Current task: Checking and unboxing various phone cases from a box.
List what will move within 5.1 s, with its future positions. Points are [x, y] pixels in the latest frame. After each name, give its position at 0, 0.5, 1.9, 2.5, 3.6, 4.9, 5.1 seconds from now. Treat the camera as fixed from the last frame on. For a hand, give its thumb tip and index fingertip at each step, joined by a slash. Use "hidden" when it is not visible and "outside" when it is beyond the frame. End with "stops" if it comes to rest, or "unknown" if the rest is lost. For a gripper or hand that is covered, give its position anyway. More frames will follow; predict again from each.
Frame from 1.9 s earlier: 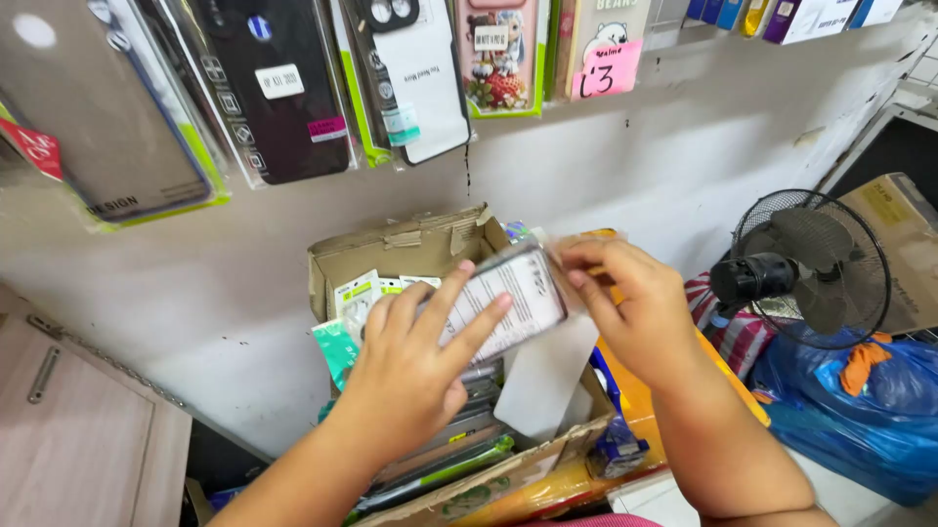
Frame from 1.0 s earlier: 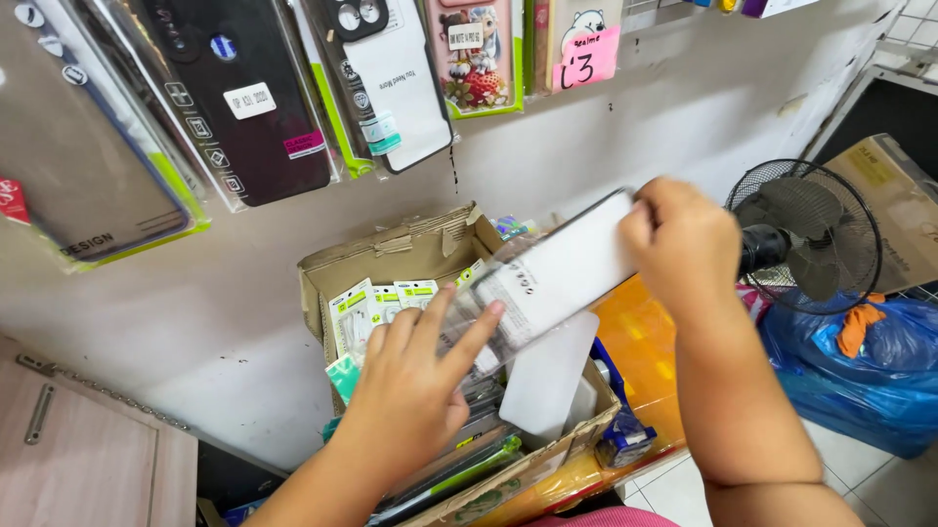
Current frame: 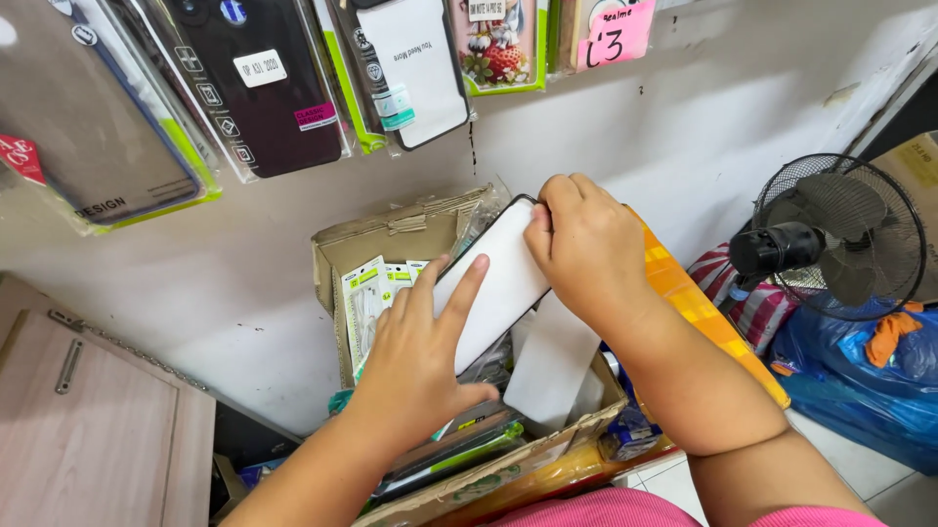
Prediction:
black-rimmed phone case: [484, 290] [468, 249] [488, 268] [565, 284] [691, 274] [594, 270] [594, 270]
clear printed sleeve with teal header: [472, 234] [439, 193] [462, 206] [587, 213] [688, 285] [570, 235] [570, 235]
white foam insert: [484, 290] [474, 247] [542, 351] [553, 405] stops
left hand: [486, 396]/[482, 259] [443, 325]/[452, 236] [467, 351]/[437, 242] [526, 367]/[575, 250] [689, 247]/[758, 212] [434, 334]/[453, 312] [406, 349]/[434, 328]
right hand: [538, 210]/[551, 210] [475, 267]/[510, 189] [566, 311]/[545, 257] [629, 256]/[648, 176] [710, 272]/[712, 249] [568, 336]/[542, 361] [538, 318]/[498, 332]

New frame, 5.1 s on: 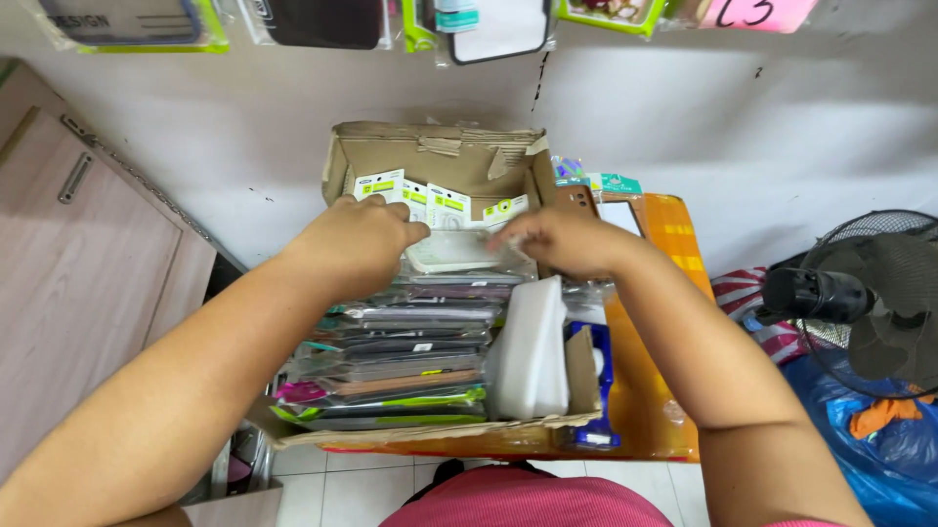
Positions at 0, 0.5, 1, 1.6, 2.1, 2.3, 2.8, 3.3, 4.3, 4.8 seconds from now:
cream phone case: [457, 253] [444, 249] [450, 175] [347, 169] [351, 178] [355, 185] [352, 195] [320, 186] [463, 376] [376, 213]
clear Matte Case sleeve: [454, 253] [441, 248] [442, 161] [339, 133] [340, 147] [344, 155] [343, 165] [301, 161] [302, 179] [368, 181]
white foam insert: hidden hidden hidden [358, 172] [360, 181] [364, 188] [361, 197] [326, 189] [477, 367] [384, 213]
left hand: [382, 251]/[420, 237] [394, 261]/[417, 240] [343, 159]/[197, 44] [333, 229]/[410, 181] [354, 247]/[399, 169] [375, 266]/[391, 177] [365, 250]/[401, 191] [322, 219]/[386, 186] [272, 183]/[343, 152] [364, 260]/[431, 241]
right hand: [534, 262]/[488, 262] [486, 271]/[436, 217] [498, 203]/[464, 186] [410, 291]/[397, 212] [407, 270]/[416, 242] [404, 268]/[421, 241] [419, 296]/[423, 283] [414, 325]/[412, 310] [567, 481]/[575, 461] [430, 334]/[421, 323]

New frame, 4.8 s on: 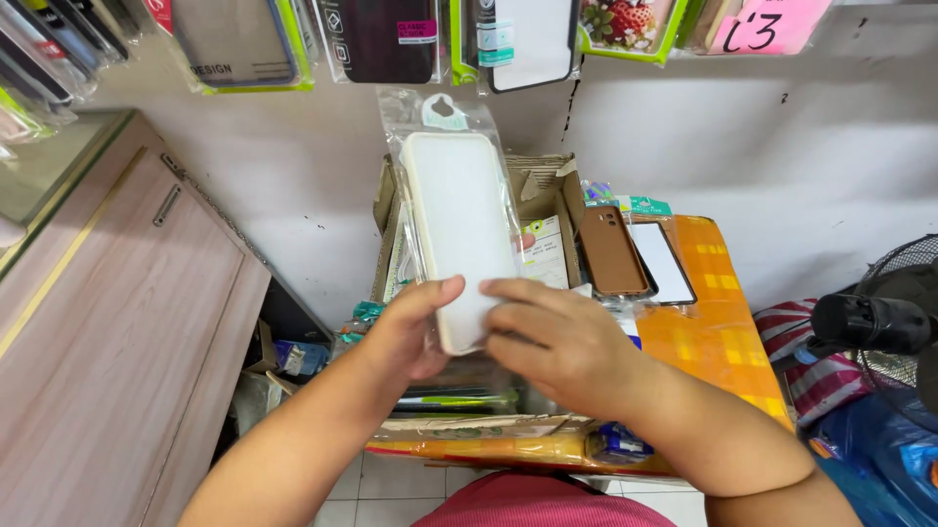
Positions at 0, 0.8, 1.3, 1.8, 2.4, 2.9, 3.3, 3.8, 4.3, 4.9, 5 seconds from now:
cream phone case: [462, 239] [509, 277] [426, 226] [464, 241] [717, 237] [703, 266] [669, 283] [695, 273] [699, 280] stops
clear Matte Case sleeve: [453, 212] [518, 169] [403, 201] [448, 217] [702, 230] [700, 261] [667, 277] [693, 268] stops
white foam insert: [463, 240] [517, 280] [607, 262] [562, 358] [600, 386] stops
blue-rimmed phone case: hidden hidden hidden hidden hidden hidden hidden hidden [505, 321] [493, 307] [501, 287]
clear Mobius sleeve with teal header: hidden hidden hidden hidden hidden hidden hidden hidden [501, 322] [479, 305] [487, 283]
left hand: [452, 279]/[502, 266] [491, 334]/[521, 285] [414, 272]/[471, 206] [451, 284]/[502, 230] [678, 269]/[665, 247] [707, 268]/[699, 263] [648, 322]/[658, 306] [636, 260]/[662, 236] [492, 344]/[475, 311] [469, 255]/[464, 241] [451, 235]/[443, 210]
right hand: [510, 345]/[504, 333] [496, 306]/[566, 211] [641, 231]/[677, 163] [535, 309]/[536, 263] [721, 243]/[724, 210] [703, 260]/[696, 252] [663, 279]/[682, 256] [681, 223]/[689, 205] [527, 316]/[508, 302] [517, 295]/[512, 292] [518, 269]/[515, 269]

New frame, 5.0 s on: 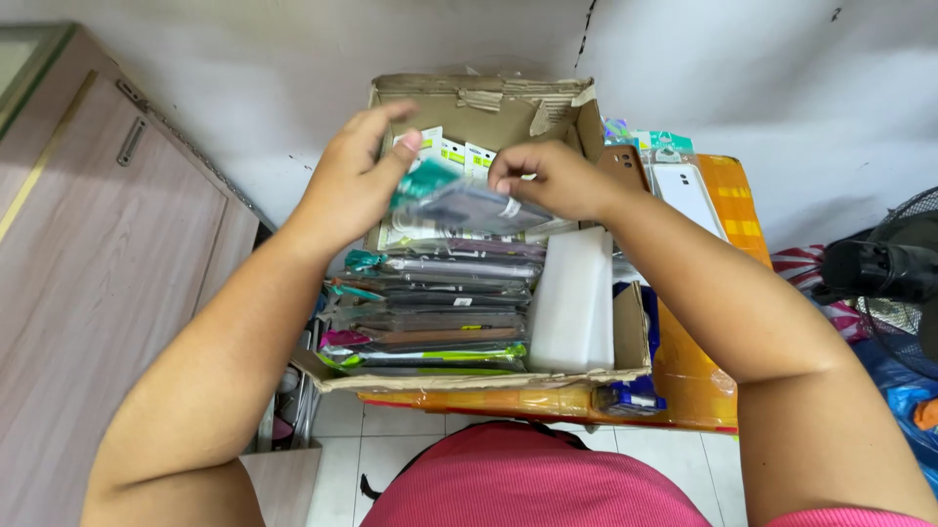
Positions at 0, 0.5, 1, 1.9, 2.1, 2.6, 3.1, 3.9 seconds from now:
blue-rimmed phone case: [481, 208] [425, 147] [377, 99] [355, 96] [377, 111] [384, 117] [443, 211] [447, 148]
clear Mobius sleeve with teal header: [466, 203] [413, 114] [347, 64] [335, 73] [353, 84] [360, 90] [316, 77] [431, 131]
white foam insert: hidden [429, 143] [386, 110] [367, 107] [390, 122] [403, 128] [466, 222] [471, 156]
left hand: [421, 145]/[415, 118] [474, 198]/[466, 124] [389, 137]/[441, 52] [290, 87]/[427, 63] [303, 104]/[461, 91] [302, 106]/[465, 95] [264, 103]/[402, 45] [417, 207]/[514, 193]
right hand: [500, 189]/[496, 189] [493, 162]/[466, 150] [468, 220]/[484, 171] [475, 245]/[484, 221] [473, 223]/[468, 191] [468, 224]/[464, 193] [510, 307]/[505, 286] [454, 311]/[454, 262]

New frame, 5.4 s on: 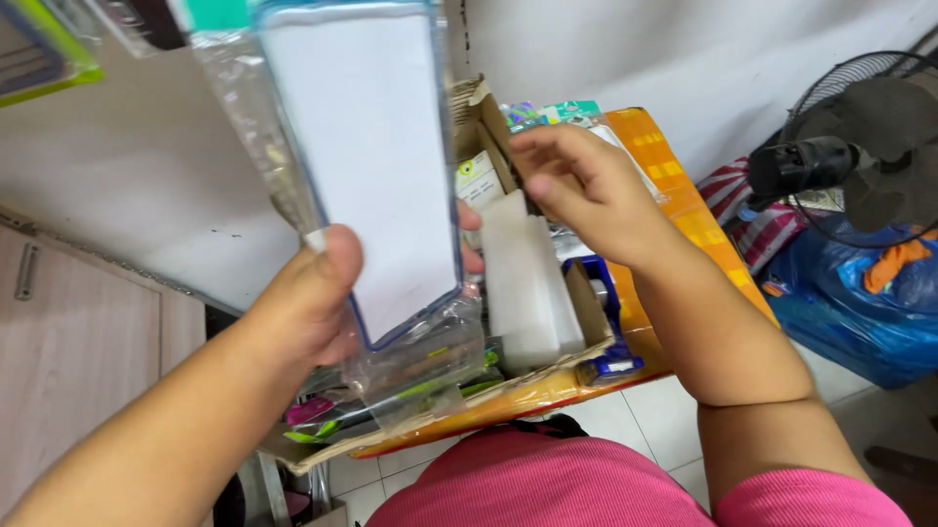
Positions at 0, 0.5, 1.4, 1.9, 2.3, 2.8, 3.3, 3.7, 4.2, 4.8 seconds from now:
blue-rimmed phone case: [374, 168] [684, 98] [603, 150] [595, 138] stops
clear Mobius sleeve with teal header: [315, 183] [633, 99] [597, 146] [591, 132] stops
purple-rimmed clear phone case: hidden hidden hidden hidden hidden [413, 262] [357, 121] [300, 130] [290, 135] [292, 131]
clear sleeve with yellow label: hidden hidden hidden hidden hidden [413, 262] [355, 103] [284, 115] [268, 124] [271, 119]
white foam insert: hidden hidden hidden hidden hidden hidden [362, 132] [300, 130] stops
left hand: [325, 232]/[456, 216] [679, 67]/[694, 101] [627, 107]/[569, 147] outside/[586, 32] [368, 116]/[382, 143] [393, 272]/[402, 267] [256, 168]/[64, 87] [323, 195]/[334, 131] [337, 206]/[354, 133] [355, 195]/[368, 135]
right hand: [512, 208]/[515, 163] [694, 90]/[694, 65] [606, 144]/[619, 139] [606, 67]/[616, 51] [429, 204]/[413, 197] [443, 268]/[432, 263] [418, 152]/[386, 151] [395, 192]/[354, 151] [399, 227]/[413, 189] [403, 233]/[412, 220]

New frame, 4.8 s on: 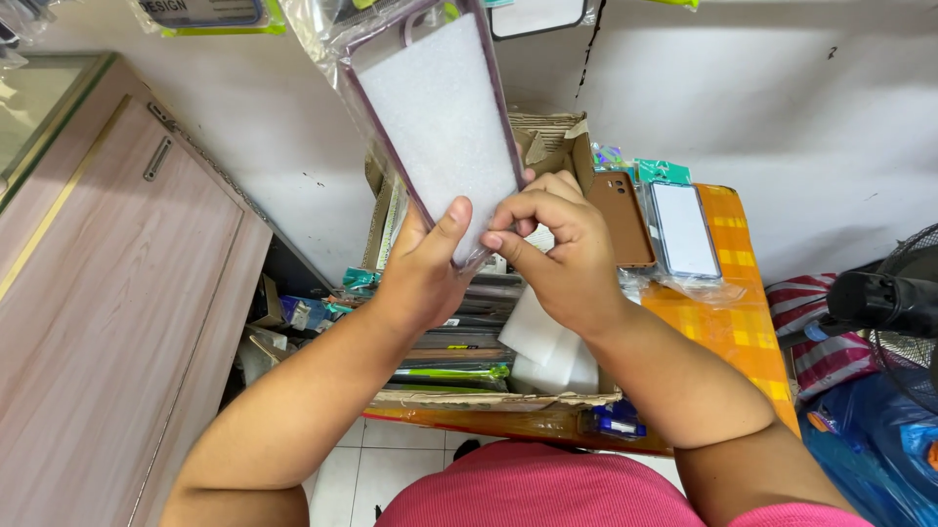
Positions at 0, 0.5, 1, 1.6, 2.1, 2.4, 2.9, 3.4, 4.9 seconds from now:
purple-rimmed clear phone case: [437, 129] [385, 123] [406, 137] [518, 331] [422, 180] [457, 197] [472, 216] [384, 158] [684, 206]
clear sleeve with yellow label: [425, 114] [373, 111] [394, 122] [335, 98] [410, 113] [454, 110] [473, 136] [366, 128] [685, 202]
white foam insert: [440, 135] [390, 126] [409, 144] [523, 331] [427, 183] [460, 202] [495, 248] [545, 324] [522, 339]
left hand: [465, 198]/[492, 153] [352, 158]/[447, 107] [347, 178]/[462, 129] [293, 137]/[349, 76] [387, 215]/[482, 155] [412, 234]/[499, 184] [419, 255]/[513, 195] [334, 220]/[399, 97] [742, 185]/[688, 194]
right hand: [486, 244]/[499, 236] [485, 261]/[503, 248] [478, 261]/[474, 240] [635, 468]/[640, 442] [473, 309]/[471, 289] [473, 249]/[497, 106] [537, 226]/[570, 221] [545, 289]/[555, 260] [685, 202]/[699, 192]

